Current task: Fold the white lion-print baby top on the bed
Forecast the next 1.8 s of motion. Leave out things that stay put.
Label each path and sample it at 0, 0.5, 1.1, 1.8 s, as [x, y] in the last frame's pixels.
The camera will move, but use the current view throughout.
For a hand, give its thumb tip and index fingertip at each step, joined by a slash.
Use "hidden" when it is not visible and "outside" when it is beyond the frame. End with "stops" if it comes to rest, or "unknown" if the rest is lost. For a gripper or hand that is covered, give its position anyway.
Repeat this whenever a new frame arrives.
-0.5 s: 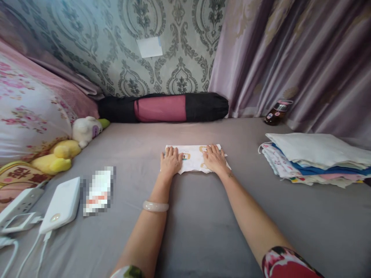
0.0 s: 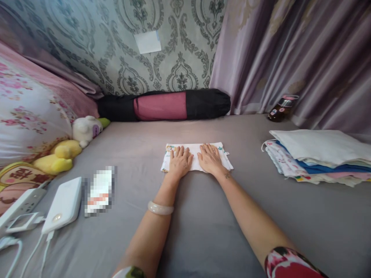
right hand: [199, 153]/[201, 146] [196, 156]/[194, 147] [192, 156]/[191, 148] [179, 154]/[181, 147]

